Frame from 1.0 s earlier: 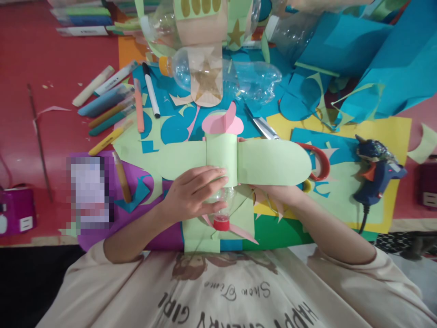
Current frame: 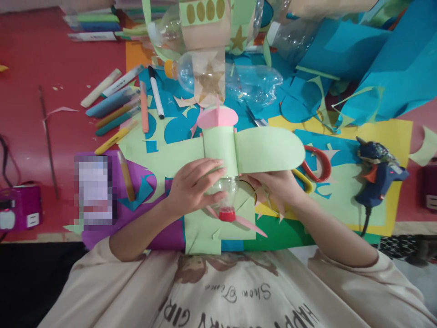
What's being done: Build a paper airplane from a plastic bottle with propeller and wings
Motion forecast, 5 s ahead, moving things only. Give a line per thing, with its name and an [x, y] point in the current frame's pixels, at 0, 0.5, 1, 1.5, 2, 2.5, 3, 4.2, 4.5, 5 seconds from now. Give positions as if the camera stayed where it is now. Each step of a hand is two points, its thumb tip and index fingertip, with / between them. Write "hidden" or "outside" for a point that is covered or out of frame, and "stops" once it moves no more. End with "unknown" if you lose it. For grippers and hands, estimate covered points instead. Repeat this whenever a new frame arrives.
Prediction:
plastic bottle airplane with green wings: [221, 155] [222, 142] [224, 125] [215, 108] [216, 114] [215, 113] [214, 119] stops
pink paper strip: hidden hidden hidden hidden hidden hidden [235, 165] [228, 172] [229, 171] [218, 152]
left hand: [228, 193]/[227, 173] [219, 177]/[222, 156] [184, 161]/[196, 149] [192, 153]/[200, 141] [194, 151]/[200, 142] [176, 151]/[190, 139] [184, 154]/[200, 146] [216, 172]/[227, 155] [215, 172]/[229, 153] [198, 152]/[199, 152]

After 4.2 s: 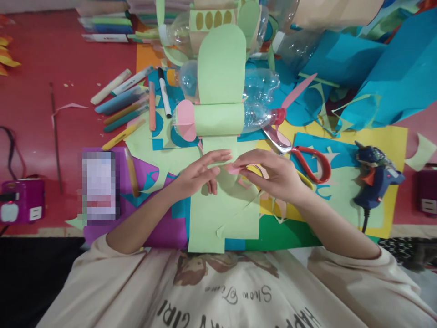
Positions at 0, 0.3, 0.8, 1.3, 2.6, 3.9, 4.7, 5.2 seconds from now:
pink paper strip: [234, 169] [235, 168] [225, 150] [222, 132] [231, 175] [226, 178] [228, 189] [228, 189]
scissors with red and yellow handles: [295, 152] [295, 152] [295, 152] [295, 152] [295, 152] [353, 192] [294, 188] [289, 185]
left hand: [222, 170]/[232, 154] [221, 169]/[234, 153] [205, 150]/[205, 150] [201, 134]/[197, 132] [230, 165]/[224, 160] [227, 171]/[227, 160] [232, 180]/[238, 171] [232, 180]/[238, 171]
right hand: [242, 170]/[231, 170] [244, 171]/[232, 172] [247, 149]/[242, 141] [243, 130]/[237, 124] [263, 177]/[260, 178] [330, 203]/[336, 188] [287, 197]/[277, 181] [288, 195]/[273, 182]

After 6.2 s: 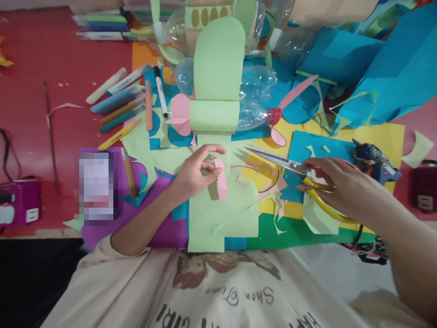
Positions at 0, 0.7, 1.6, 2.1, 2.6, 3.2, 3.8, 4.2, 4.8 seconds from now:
plastic bottle airplane with green wings: [216, 116] [216, 116] [231, 127] [235, 126] stops
pink paper strip: [221, 179] [232, 177] stops
dark blue hot glue gun: [376, 163] [376, 163] [389, 176] [295, 156] [269, 150] [273, 149] [308, 148] [310, 152] [270, 152]
left hand: [219, 169]/[223, 153] [167, 126]/[160, 124] [205, 146]/[191, 121] [208, 151]/[195, 119] stops
right hand: [299, 182]/[299, 167] [372, 193]/[385, 201] [357, 199]/[357, 191] [272, 167]/[269, 174] [250, 164]/[262, 174] [254, 163]/[266, 178] [283, 160]/[288, 175] [284, 165]/[281, 170] [255, 167]/[263, 175]

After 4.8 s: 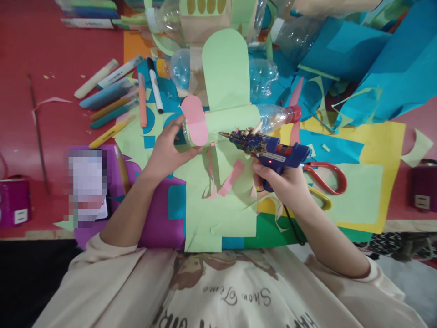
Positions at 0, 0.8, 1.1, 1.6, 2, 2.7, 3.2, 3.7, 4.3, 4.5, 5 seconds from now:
pink paper strip: [231, 179] [231, 179] [231, 179] [231, 179] [228, 178] [264, 132] [231, 128] stops
dark blue hot glue gun: [270, 153] [327, 155] [343, 157] [374, 162] stops
left hand: [205, 148]/[192, 117] [205, 147]/[191, 115] [203, 146]/[189, 111] [204, 144]/[190, 110] [203, 145]/[190, 111] [177, 139]/[166, 103] [195, 152]/[199, 131] [204, 152]/[213, 131] [204, 153]/[214, 130] [204, 153]/[214, 130] [208, 155]/[212, 131]
right hand: [253, 166]/[262, 175] [303, 166]/[303, 165] unknown

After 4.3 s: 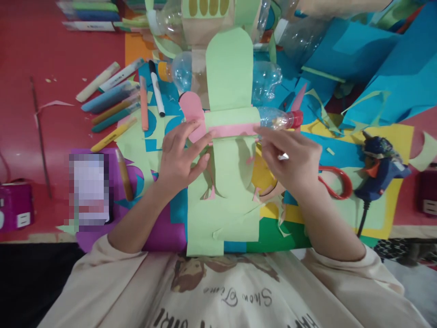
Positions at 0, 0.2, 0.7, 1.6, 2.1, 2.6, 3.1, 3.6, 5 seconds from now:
plastic bottle airplane with green wings: [234, 122] [234, 121] [233, 123] [229, 124] [228, 123] [229, 123] [228, 124] [226, 129] [227, 128]
pink paper strip: [233, 130] [233, 130] [233, 131] [229, 132] [227, 133] [228, 133] [227, 133] [226, 140] [227, 138]
left hand: [207, 157]/[216, 134] [207, 157]/[216, 134] [210, 160]/[215, 135] [213, 159]/[220, 137] [213, 160]/[220, 135] [211, 159]/[218, 136] [198, 145]/[187, 130] [222, 151]/[163, 83] [214, 149]/[164, 81]
right hand: [269, 141]/[250, 135] [261, 148]/[241, 136] [265, 137]/[263, 112] [247, 131]/[253, 115] [240, 143]/[241, 120] [245, 145]/[237, 134] [243, 138]/[255, 114] [227, 137]/[249, 113] [249, 131]/[254, 115]

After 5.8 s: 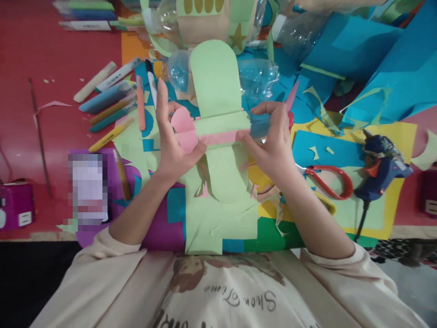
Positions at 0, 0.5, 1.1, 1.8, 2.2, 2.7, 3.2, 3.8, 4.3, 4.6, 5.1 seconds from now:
plastic bottle airplane with green wings: [223, 128] [222, 128] [223, 128] [223, 127] [223, 129] [227, 119] stops
pink paper strip: [223, 138] [222, 138] [223, 139] [223, 138] [223, 139] [227, 128] [228, 127] [229, 131] stops
golden-brown marker: [122, 176] [122, 176] [122, 176] [122, 176] [122, 176] [122, 176] [121, 170] [145, 155] [216, 160] [216, 165] [240, 166]
right hand: [239, 134]/[249, 116] [228, 136]/[246, 115] [239, 133]/[246, 115] [229, 133]/[244, 110] [252, 130]/[251, 109] [258, 134]/[260, 106] [270, 131]/[269, 130] [245, 155]/[251, 155] [292, 140]/[290, 132] [229, 179]/[229, 175] [236, 169]/[230, 159]

